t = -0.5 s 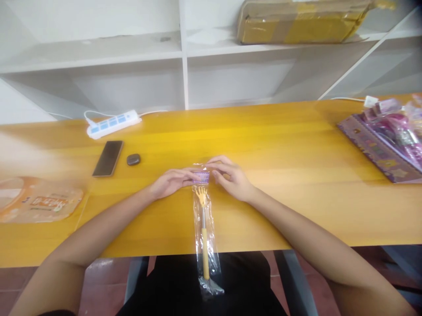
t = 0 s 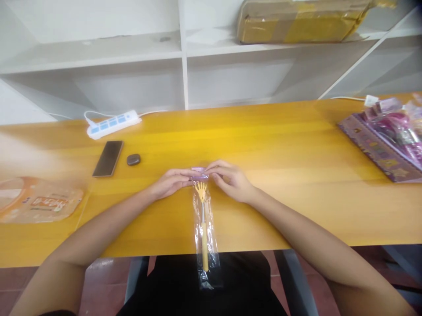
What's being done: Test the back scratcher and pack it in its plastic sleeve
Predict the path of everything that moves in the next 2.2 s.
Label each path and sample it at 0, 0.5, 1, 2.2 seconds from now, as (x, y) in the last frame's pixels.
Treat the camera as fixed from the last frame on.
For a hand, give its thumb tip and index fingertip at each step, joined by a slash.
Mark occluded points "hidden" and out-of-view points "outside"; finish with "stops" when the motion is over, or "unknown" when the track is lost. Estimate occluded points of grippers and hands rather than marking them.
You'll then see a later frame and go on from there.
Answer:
yellow back scratcher in clear plastic sleeve: (204, 226) (203, 234) (202, 236) (199, 233)
left hand: (191, 180)/(202, 176) (189, 178)/(196, 177) (194, 181)/(200, 176) (194, 181)/(194, 172)
right hand: (213, 175)/(204, 176) (212, 181)/(204, 183) (211, 187)/(202, 191) (200, 209)/(209, 214)

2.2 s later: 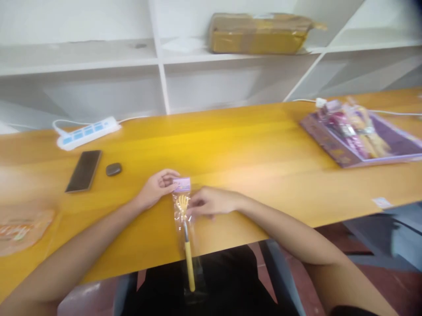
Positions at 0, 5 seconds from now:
bunch of packaged colorful back scratchers: (353, 132) (355, 120)
left hand: (179, 187)/(179, 177) (169, 171)/(174, 177)
right hand: (186, 214)/(195, 218) (341, 137)/(365, 132)

